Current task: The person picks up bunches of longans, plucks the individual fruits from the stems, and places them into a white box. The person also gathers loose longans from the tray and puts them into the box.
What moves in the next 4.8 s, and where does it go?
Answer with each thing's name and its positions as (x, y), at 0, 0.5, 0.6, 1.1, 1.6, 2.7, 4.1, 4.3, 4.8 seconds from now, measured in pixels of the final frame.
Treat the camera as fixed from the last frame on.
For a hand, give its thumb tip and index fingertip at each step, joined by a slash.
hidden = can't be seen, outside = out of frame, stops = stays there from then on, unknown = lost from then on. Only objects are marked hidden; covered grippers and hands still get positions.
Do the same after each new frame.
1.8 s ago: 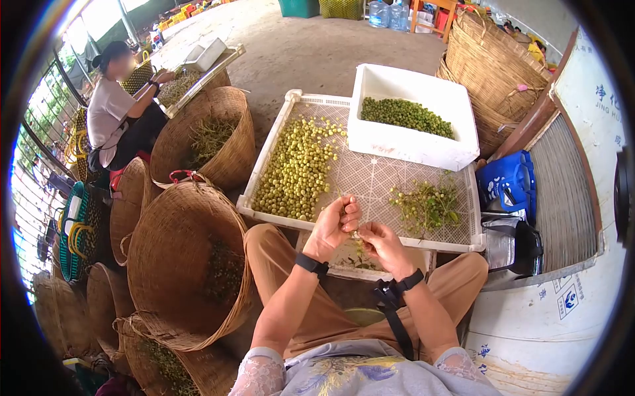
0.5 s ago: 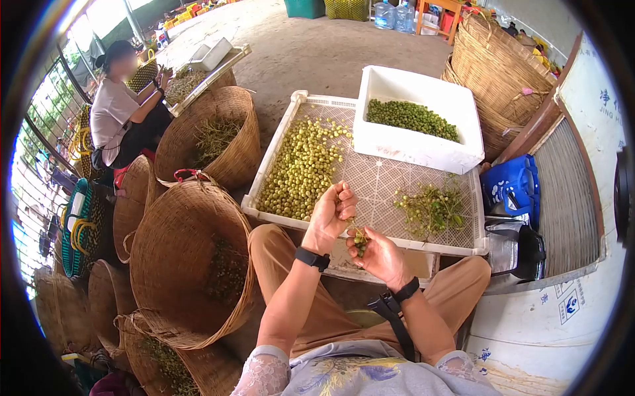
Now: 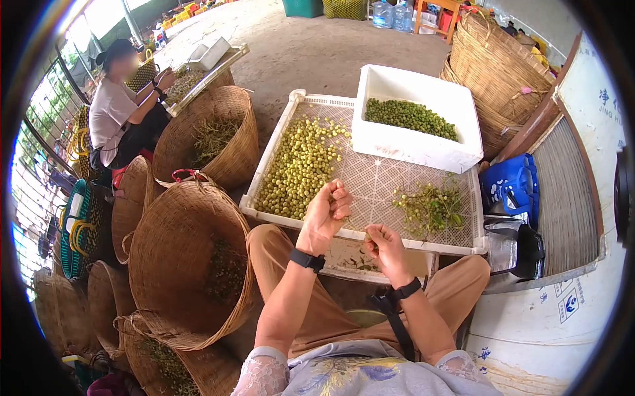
small longan sprig: (357, 228) (376, 218) (376, 217) (371, 216) (340, 224) hidden hidden hidden hidden
thin longan sprig: hidden hidden hidden hidden hidden hidden (379, 210) (388, 220) (386, 223)
left hand: (336, 183)/(338, 187) (376, 212)/(376, 226) (380, 215)/(377, 227) (371, 215)/(371, 224) (349, 222)/(346, 231) (201, 126)/(203, 129) (380, 208)/(394, 211) (386, 219)/(398, 232) (384, 220)/(391, 236)
right hand: (371, 230)/(366, 232) (388, 213)/(380, 217) (386, 215)/(380, 220) (388, 212)/(383, 216) (417, 134)/(411, 132) (468, 179)/(459, 178) (406, 220)/(404, 219) (401, 213)/(389, 214) (408, 217)/(402, 221)

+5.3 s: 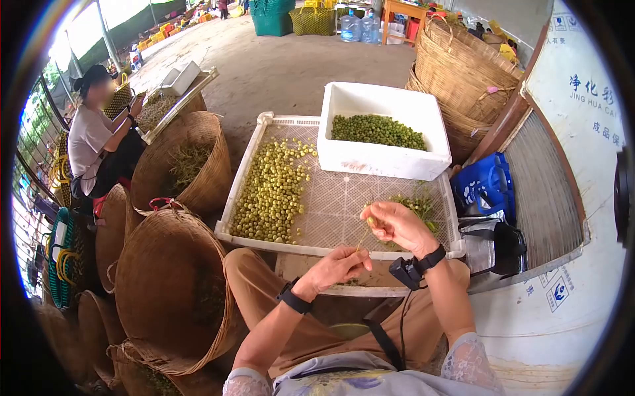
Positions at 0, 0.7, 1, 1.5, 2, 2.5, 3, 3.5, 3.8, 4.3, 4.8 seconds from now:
thin longan sprig: (359, 245) (359, 247) (340, 236) (295, 225) hidden hidden hidden hidden hidden hidden hidden
longan sprig with dark stem: hidden hidden hidden hidden hidden (392, 215) (378, 218) (338, 220) (337, 222) (330, 221) hidden
left hand: (366, 252)/(370, 269) (360, 250)/(365, 268) (344, 238)/(354, 255) (301, 226)/(313, 229) (157, 150)/(161, 151) (299, 206)/(314, 207) (363, 222)/(362, 210) (339, 215)/(352, 219) (340, 218)/(351, 224) (338, 224)/(349, 231) (184, 140)/(197, 146)
right hand: (376, 209)/(367, 220) (398, 197)/(395, 207) (403, 121)/(400, 132) (307, 179)/(307, 185) (425, 191)/(418, 192) (394, 219)/(400, 222) (388, 223)/(392, 226) (363, 231)/(360, 231) (361, 231)/(359, 230) (369, 224)/(367, 224) (396, 184)/(394, 190)

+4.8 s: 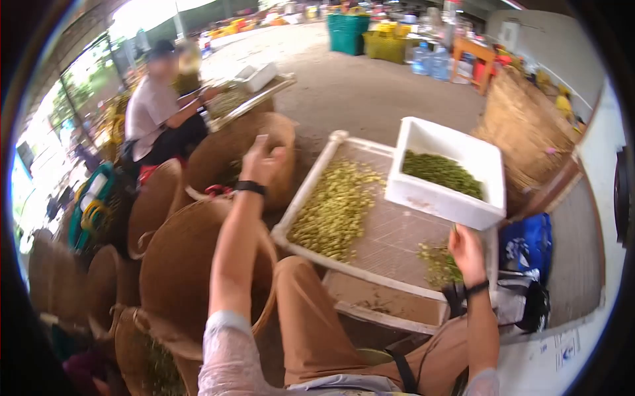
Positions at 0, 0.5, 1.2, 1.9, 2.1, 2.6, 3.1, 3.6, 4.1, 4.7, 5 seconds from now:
leafy longan sprig: hidden (461, 249) (459, 254) (412, 261) (412, 263) (410, 267) (396, 261) (362, 267) hidden hidden hidden
left hand: (269, 139)/(279, 148) (349, 214)/(362, 219) (430, 267)/(431, 258) (412, 248)/(425, 250) (411, 247)/(426, 250) (405, 248)/(417, 250) (393, 244)/(402, 244) (358, 260)/(370, 257) (257, 150)/(267, 157) (394, 245)/(401, 251) (418, 271)/(426, 277)
right hand: (459, 228)/(456, 234) (469, 236)/(468, 238) (470, 251)/(469, 253) (415, 267)/(415, 263) (411, 270)/(410, 266) (412, 270)/(410, 269) (416, 269)/(411, 271) (370, 241)/(367, 236) (470, 257)/(465, 257) (481, 237)/(489, 236) (479, 234)/(473, 240)

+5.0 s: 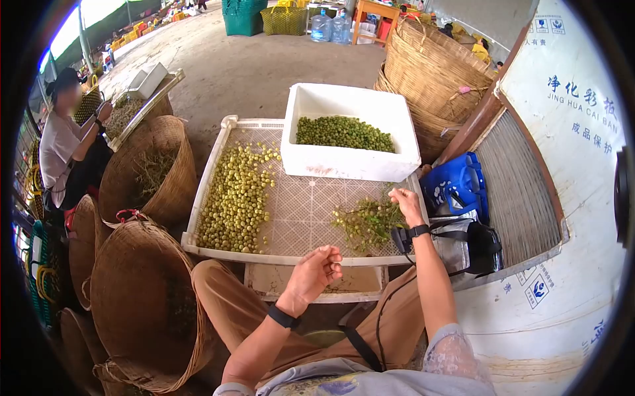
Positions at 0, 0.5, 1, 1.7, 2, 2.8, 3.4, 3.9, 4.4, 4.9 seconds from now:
longan sprig with small green fruits: (391, 194) (411, 189) (361, 216) (316, 245) (316, 251) (312, 250) (309, 250) (308, 254) (309, 254) (302, 255)
left hand: (326, 247)/(336, 252) (337, 246)/(345, 244) (355, 231)/(360, 232) (303, 218)/(313, 223) (302, 221)/(312, 226) (293, 220)/(302, 223) (287, 218)/(297, 220) (293, 224)/(305, 226) (283, 219)/(295, 222) (278, 221)/(288, 222)
right hand: (395, 188)/(390, 196) (426, 174)/(409, 181) (357, 195)/(341, 209) (338, 240)/(336, 240) (322, 250)/(319, 249) (321, 248)/(321, 254) (325, 247)/(322, 250) (318, 253)/(319, 258) (326, 253)/(321, 252) (311, 256)/(311, 261)

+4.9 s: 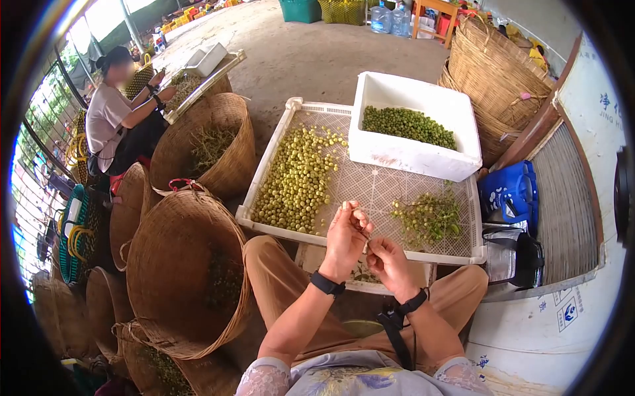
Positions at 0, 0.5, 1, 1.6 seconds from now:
longan sprig with small green fruits: (364, 241) (334, 236) hidden hidden
left hand: (345, 204)/(356, 206) (328, 222)/(336, 226) (194, 120)/(197, 127) (335, 193)/(348, 189)
right hand: (373, 242)/(372, 247) (381, 236)/(379, 238) (396, 160)/(393, 165) (446, 107)/(441, 115)

